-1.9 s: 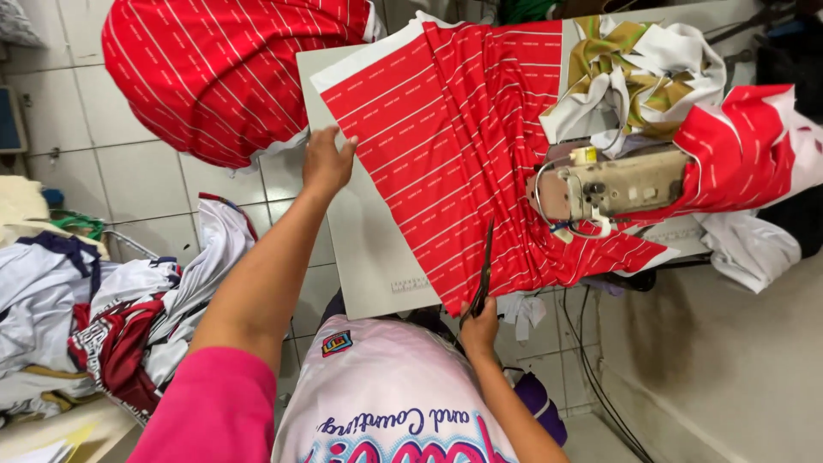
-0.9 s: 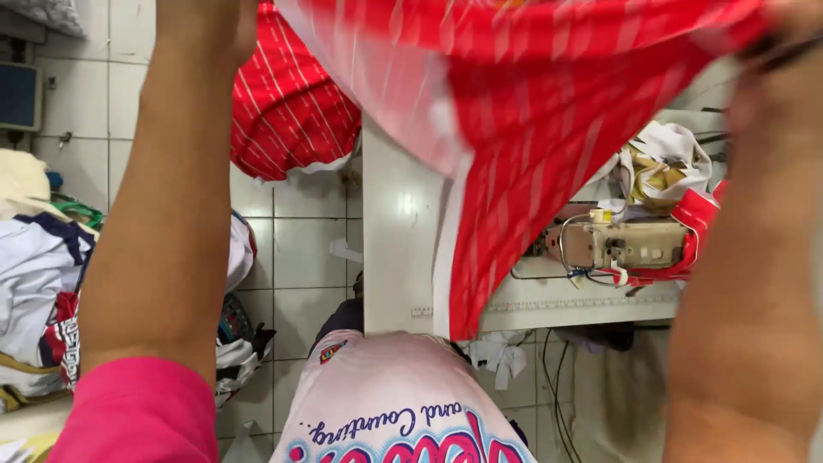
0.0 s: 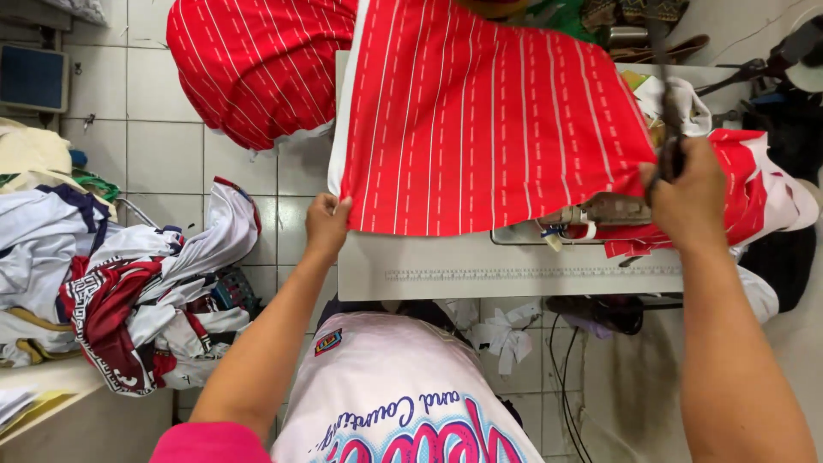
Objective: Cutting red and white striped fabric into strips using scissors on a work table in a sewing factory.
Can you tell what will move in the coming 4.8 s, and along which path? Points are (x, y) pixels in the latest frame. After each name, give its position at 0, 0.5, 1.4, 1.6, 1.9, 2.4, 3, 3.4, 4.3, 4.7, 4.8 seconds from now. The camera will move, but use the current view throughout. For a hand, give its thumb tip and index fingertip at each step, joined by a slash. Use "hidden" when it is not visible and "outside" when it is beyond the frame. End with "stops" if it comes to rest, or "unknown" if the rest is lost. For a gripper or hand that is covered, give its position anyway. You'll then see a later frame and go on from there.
black scissors: (669, 122) (499, 177) (514, 222) (490, 247) (426, 327) (379, 341) (369, 321) (364, 299) (365, 220) (362, 189) (361, 187)
red fabric panel with white stripes: (482, 129) (471, 156) (468, 165) (467, 161) (460, 171) (460, 198) (465, 203) (467, 192) (471, 166) (473, 154) (472, 152)
left hand: (345, 200)/(339, 211) (372, 261)/(360, 258) (364, 282)/(355, 275) (356, 282)/(350, 268) (340, 288)/(346, 269) (327, 321)/(348, 290) (325, 321)/(350, 290) (322, 319)/(348, 290) (325, 311)/(346, 293) (332, 294)/(346, 291) (332, 292)/(345, 290)
right hand: (648, 171)/(668, 161) (516, 234)/(527, 221) (492, 250)/(502, 248) (469, 275)/(480, 277) (418, 355)/(422, 355) (374, 368)/(378, 377) (354, 342)/(363, 352) (342, 316)/(358, 332) (348, 240)/(363, 257) (345, 211)/(360, 227) (344, 210)/(360, 225)

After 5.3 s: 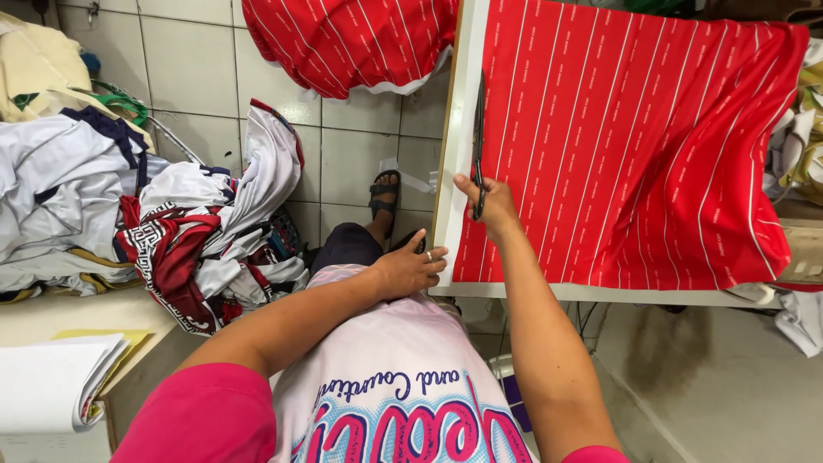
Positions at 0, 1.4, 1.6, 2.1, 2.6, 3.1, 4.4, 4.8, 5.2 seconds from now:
black scissors: (478, 154) (475, 303) (479, 295) (490, 265) (494, 229) (502, 197) (519, 339) (502, 308) (505, 293)
red fabric panel with white stripes: (624, 148) (600, 204) (602, 203) (612, 181) (619, 164) (622, 156) (611, 167) (599, 196) (597, 198)
left hand: (424, 278)/(432, 277) (439, 316)/(458, 284) (439, 316)/(459, 285) (437, 313)/(457, 285) (437, 305)/(455, 284) (440, 289)/(456, 281) (457, 307)/(483, 278) (459, 314)/(481, 280) (460, 316)/(482, 281)
right hand: (455, 173)/(467, 193) (455, 330)/(464, 340) (460, 319)/(467, 327) (467, 285)/(477, 302) (474, 253)/(485, 269) (478, 220)/(489, 235) (514, 366)/(518, 380) (486, 336)/(491, 342) (486, 319)/(492, 327)

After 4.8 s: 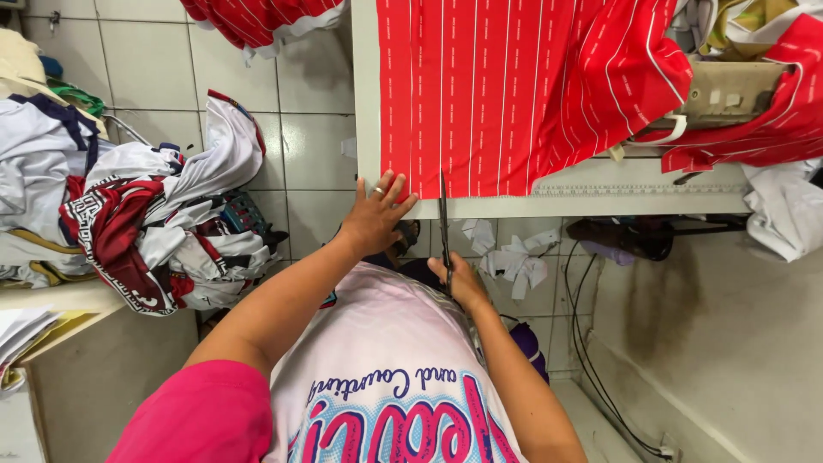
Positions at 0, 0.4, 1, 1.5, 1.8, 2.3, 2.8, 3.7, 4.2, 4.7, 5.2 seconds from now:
black scissors: (445, 231) (443, 211) (445, 165) (446, 131) (446, 99) (446, 59) (448, 28) (469, 227) (470, 201) (475, 170) (476, 128)
red fabric panel with white stripes: (521, 87) (519, 89) (529, 59) (532, 50) (530, 47) (532, 41) (534, 39) (520, 85) (523, 79) (527, 60) (528, 51)
left hand: (397, 238)/(416, 197) (398, 239)/(416, 198) (397, 233)/(416, 197) (400, 226)/(417, 199) (402, 217)/(415, 199) (404, 205)/(414, 201) (404, 201)/(415, 199) (427, 235)/(444, 196) (426, 236)/(445, 197) (422, 231)/(445, 197) (420, 227)/(440, 199)
right hand: (429, 261)/(439, 272) (425, 240)/(436, 253) (425, 195)/(440, 213) (425, 153)/(439, 174) (425, 128)/(442, 147) (424, 90)/(441, 111) (430, 55)/(444, 87) (453, 255)/(460, 268) (450, 229)/(464, 246) (453, 197)/(468, 217) (456, 152)/(467, 175)

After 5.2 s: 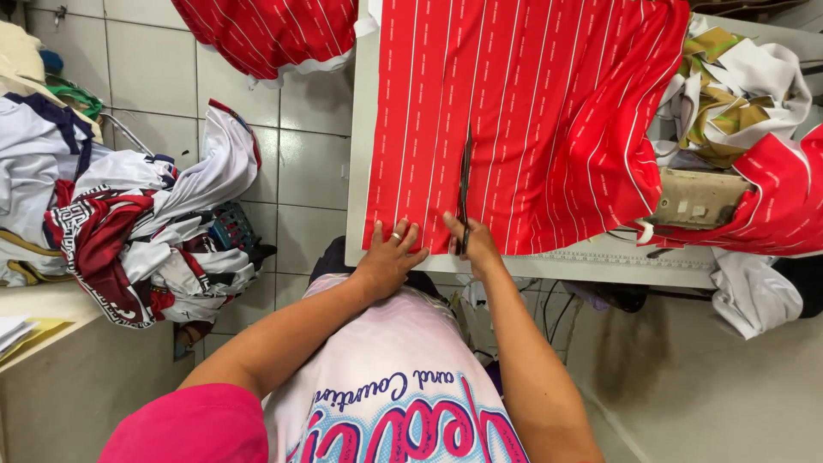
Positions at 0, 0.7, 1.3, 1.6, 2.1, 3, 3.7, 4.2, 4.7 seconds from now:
black scissors: (464, 190) (470, 140) (478, 109) (483, 118) (491, 317) (476, 268) (481, 248) (488, 229) (490, 209)
red fabric panel with white stripes: (521, 122) (524, 115) (525, 116) (523, 119) (505, 145) (507, 150) (511, 143) (517, 135) (520, 127)
left hand: (402, 275)/(425, 250) (409, 258)/(423, 251) (409, 259)/(422, 250) (411, 268)/(427, 249) (442, 285)/(458, 251) (439, 287)/(456, 254) stops
right hand: (443, 212)/(452, 232) (446, 164)/(460, 186) (453, 131)/(468, 154) (467, 133)/(472, 163) (488, 341)/(487, 359) (459, 292)/(463, 310) (463, 269)/(469, 288) (468, 251)/(475, 271) (470, 231)/(476, 252)

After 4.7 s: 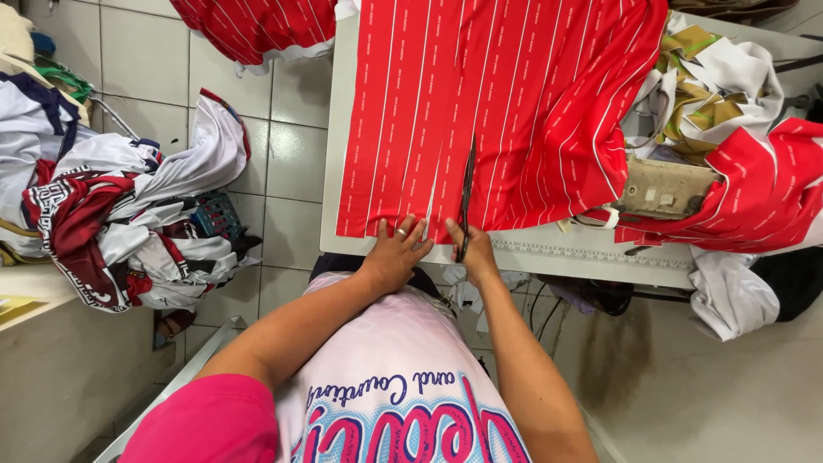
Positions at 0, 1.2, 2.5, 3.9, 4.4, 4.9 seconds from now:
black scissors: (467, 197) (477, 126) (493, 160) (517, 144) (590, 71) (559, 55)
red fabric panel with white stripes: (499, 116) (493, 107) (495, 106) (463, 140) (458, 122) (450, 110)
left hand: (408, 272)/(431, 242) (404, 255)/(426, 242) (418, 209)/(424, 166) (394, 204)/(400, 160) (370, 176)/(375, 136) (361, 114)/(371, 57)
right hand: (445, 218)/(452, 240) (454, 146)/(467, 169) (494, 204)/(506, 192) (479, 183)/(493, 173) (543, 100)/(561, 94) (537, 64)/(552, 58)

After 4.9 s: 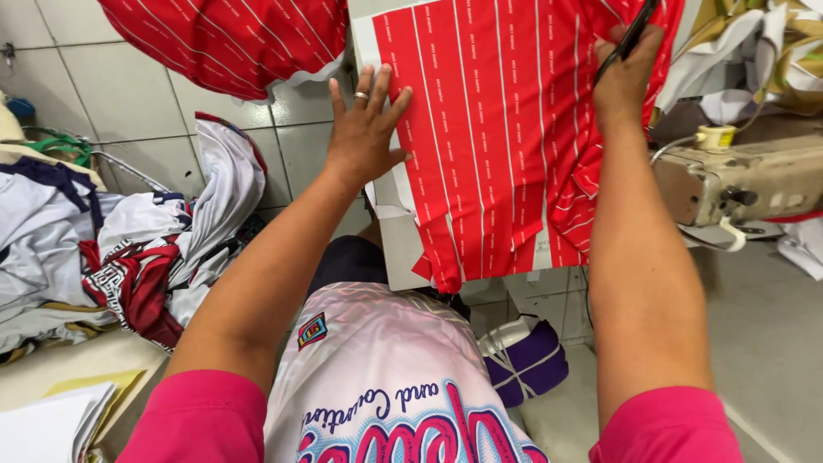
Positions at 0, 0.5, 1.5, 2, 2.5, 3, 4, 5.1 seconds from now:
black scissors: (633, 33) (453, 265) (421, 243) (416, 197) (408, 170) (399, 137) (471, 238) (459, 243)
red fabric panel with white stripes: (508, 129) (514, 152) (506, 156) (512, 147) (516, 137) (511, 130) (519, 154) (522, 159)
white fabric edge strip: hidden hidden (385, 148) (387, 144) (383, 143) (384, 138) (375, 169) (352, 235)
left hand: (408, 155)/(408, 91) (404, 237)/(398, 201) (410, 266)/(405, 238) (407, 268)/(406, 241) (406, 273)/(406, 244) (404, 273)/(406, 244) (391, 280)/(381, 268) (427, 275)/(427, 250)
right hand: (603, 47)/(624, 38) (447, 298)/(453, 299) (412, 266)/(422, 279) (405, 224)/(419, 239) (397, 198)/(415, 214) (387, 167)/(407, 184) (470, 269)/(481, 279) (446, 270)/(460, 284)

